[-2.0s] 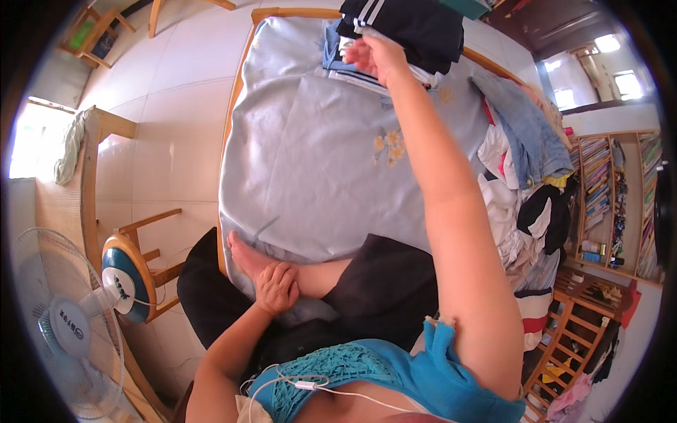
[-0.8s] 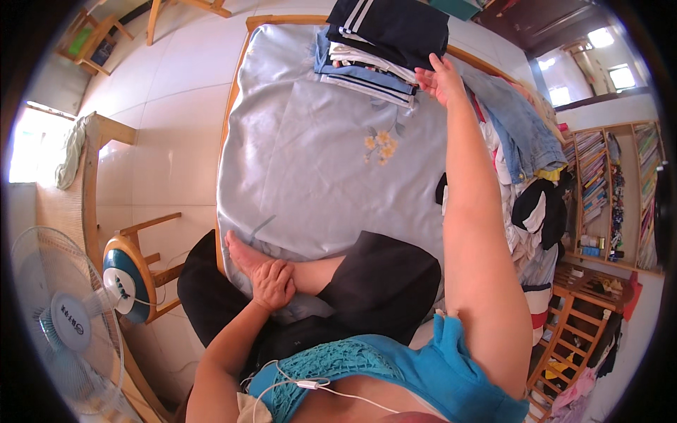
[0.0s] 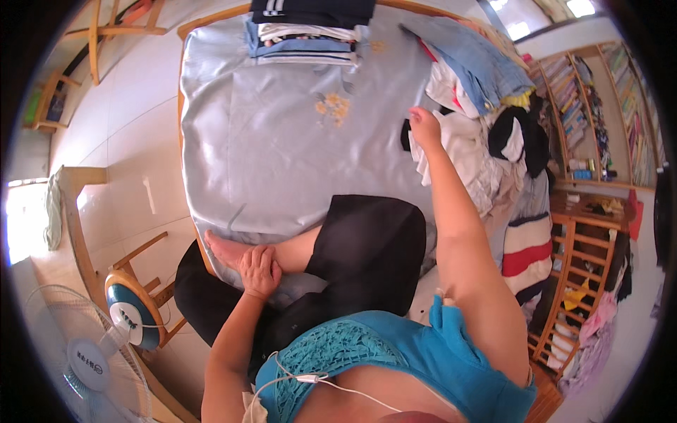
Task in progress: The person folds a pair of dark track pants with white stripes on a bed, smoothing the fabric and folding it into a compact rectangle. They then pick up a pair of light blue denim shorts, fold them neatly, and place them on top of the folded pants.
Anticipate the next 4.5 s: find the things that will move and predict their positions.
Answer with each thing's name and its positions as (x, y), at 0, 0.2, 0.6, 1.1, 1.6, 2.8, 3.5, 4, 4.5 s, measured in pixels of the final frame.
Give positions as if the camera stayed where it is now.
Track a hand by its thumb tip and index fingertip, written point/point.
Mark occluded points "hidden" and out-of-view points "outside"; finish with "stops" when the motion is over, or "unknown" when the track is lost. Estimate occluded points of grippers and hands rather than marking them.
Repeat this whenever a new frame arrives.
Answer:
white patterned garment: (484, 180) (484, 180) (484, 180) (482, 196) (484, 189) (393, 171) stops
left hand: (275, 263)/(272, 247) (273, 261)/(270, 246) (270, 256)/(268, 242) (270, 254)/(268, 241) (272, 256)/(269, 242) (185, 311)/(185, 304) (334, 402)/(332, 400) (335, 392)/(329, 389) (303, 415)/(305, 417)
right hand: (411, 116)/(411, 110) (445, 184)/(451, 176) (438, 203)/(451, 192) (447, 211)/(460, 205) (458, 192)/(456, 192) (429, 168)/(427, 160) (317, 181)/(313, 179) stops

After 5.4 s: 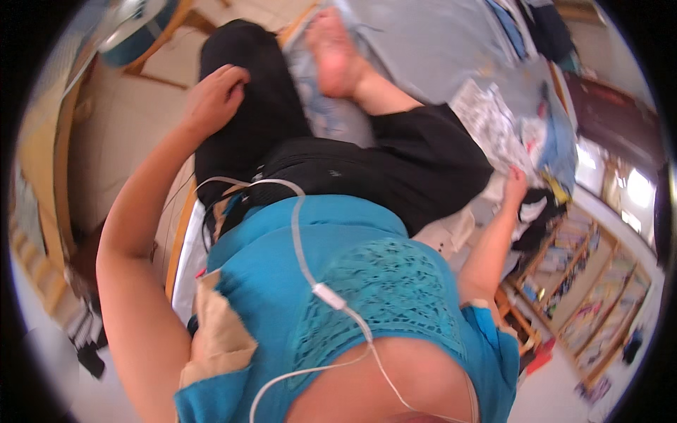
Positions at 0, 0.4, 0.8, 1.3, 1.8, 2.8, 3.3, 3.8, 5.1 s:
light blue jeans: (557, 143) (557, 143) (557, 143) (557, 143) (557, 143) (557, 143) (557, 143) (571, 147) (401, 61)
white patterned garment: (489, 122) (489, 122) (489, 122) (489, 122) (504, 132) (516, 217) (515, 209) stops
beige garment with dark buttons: (450, 235) (450, 235) (430, 245) (436, 255) (425, 253) stops
left hand: (237, 84)/(243, 79) (244, 78)/(247, 74) (241, 78)/(245, 75) (243, 78)/(247, 74) (251, 75)/(256, 71) (253, 73)/(256, 71) (254, 73)/(256, 71) (262, 70)/(265, 68) (317, 54)/(318, 47)
right hand: (510, 169)/(511, 165) (459, 216)/(459, 220) (444, 217)/(445, 221) (491, 246)/(492, 251) (495, 150)/(488, 151) (512, 230)/(522, 234) (533, 171)/(525, 169) (581, 207)/(580, 202) (428, 107)/(437, 88)

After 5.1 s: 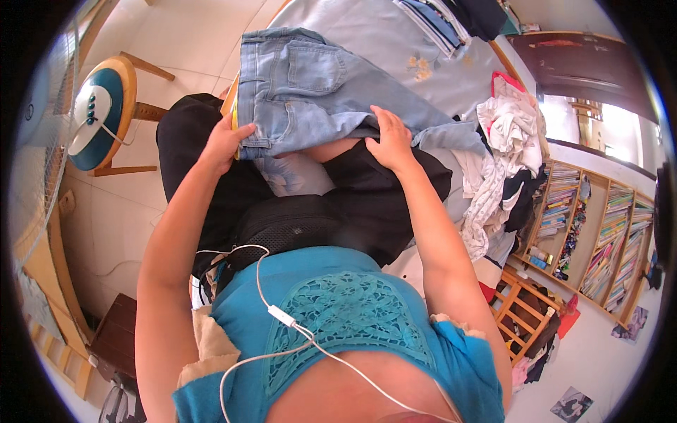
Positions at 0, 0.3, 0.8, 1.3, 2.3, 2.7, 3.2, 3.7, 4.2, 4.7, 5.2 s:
light blue jeans: (333, 100) (295, 101) (292, 92) (509, 50) (343, 64) (341, 72) (338, 71) (320, 69) (317, 102) (342, 145) (304, 152)
left hand: (254, 122)/(255, 112) (189, 127)/(194, 117) (181, 83)/(190, 75) outside (259, 63)/(248, 59) (235, 80)/(234, 80) (236, 91)/(239, 89) (236, 94)/(239, 90) (225, 124)/(226, 116) (308, 91)/(285, 78) (253, 137)/(275, 117)
right hand: (373, 134)/(376, 113) (350, 147)/(342, 136) (398, 134)/(395, 126) (571, 119)/(575, 121) (415, 108)/(411, 102) (537, 195)/(541, 173) (463, 119)/(464, 84) (377, 58)/(393, 48) (408, 148)/(401, 124) (391, 218)/(384, 207) (337, 67)/(317, 74)

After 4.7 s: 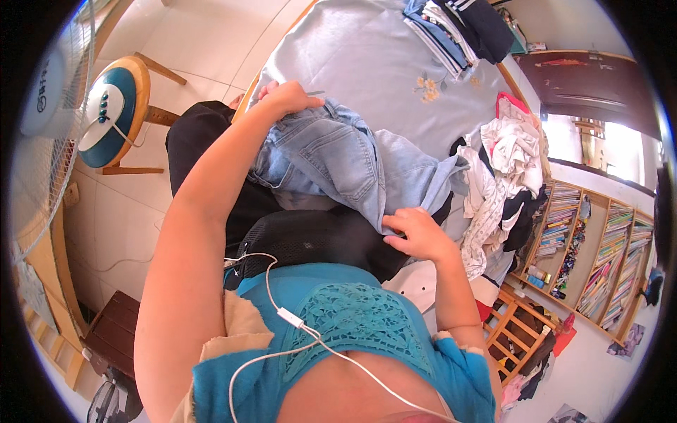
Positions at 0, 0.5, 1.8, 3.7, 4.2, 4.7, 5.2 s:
light blue jeans: (349, 164) (321, 166) (322, 167) (299, 114) (355, 75) (415, 101) (531, 94)
left hand: (318, 108)/(296, 93) (267, 155)/(289, 137) (288, 169)/(301, 146) (150, 90)/(158, 82) (99, 51)/(106, 33) unknown
right hand: (393, 236)/(386, 226) (350, 90)/(329, 94) (313, 121)/(325, 114) (441, 153)/(441, 144) (524, 149)/(528, 140) (589, 178)/(595, 167) (604, 165)/(608, 158)

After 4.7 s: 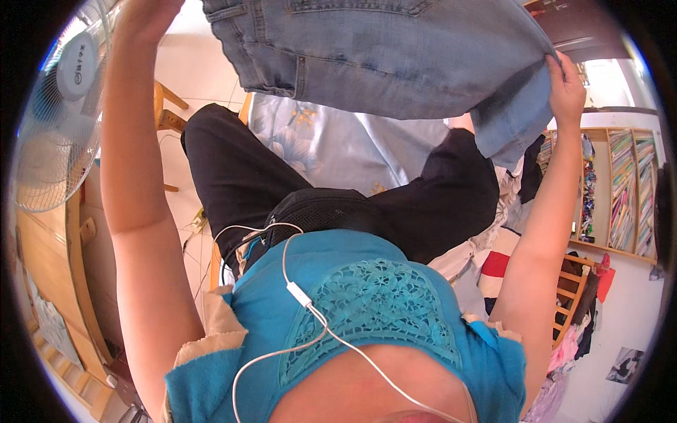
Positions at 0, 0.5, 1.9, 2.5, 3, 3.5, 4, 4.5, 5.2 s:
light blue jeans: (391, 55) (487, 31) (379, 77) stops
left hand: outside outside (261, 166)/(260, 164) (271, 174)/(261, 162) (270, 167)/(269, 157) (270, 177)/(259, 166) (276, 185)/(262, 175) (292, 79)/(283, 86) (294, 71)/(284, 68)
right hand: (548, 56)/(550, 49) (570, 63)/(572, 57) (338, 205)/(335, 204) (374, 209)/(375, 204) (368, 218)/(370, 214) (375, 219)/(377, 214) (337, 211)/(337, 213) (360, 167)/(359, 171) (365, 159)/(362, 160)

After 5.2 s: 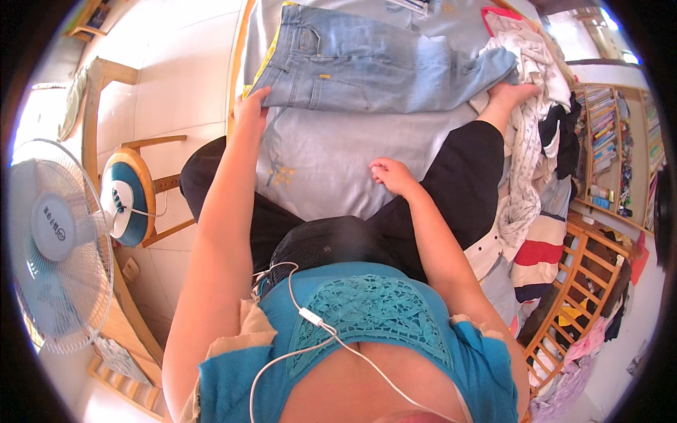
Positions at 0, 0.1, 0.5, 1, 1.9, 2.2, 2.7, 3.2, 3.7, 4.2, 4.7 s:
light blue jeans: (372, 66) (375, 75) (373, 82) (342, 83) (300, 76) (330, 26) (337, 97) (344, 98) (345, 103) (346, 107) (352, 107)
left hand: (269, 91)/(258, 88) (272, 110)/(262, 103) (283, 91)/(269, 98) (219, 89)/(218, 92) (140, 65)/(154, 68) (131, 27)/(141, 28) (195, 104)/(190, 102) (331, 128)/(329, 100) (330, 131)/(327, 100) (300, 62)/(299, 53) (292, 74)/(295, 71)
right hand: (373, 169)/(371, 168) (375, 169)/(373, 169) (377, 166)/(373, 168) (376, 165)/(372, 169) (476, 61)/(465, 50) (545, 43)/(534, 29) (438, 133)/(435, 129) (340, 104)/(338, 86) (460, 102)/(467, 94) (472, 81)/(467, 72) (497, 73)/(493, 71)

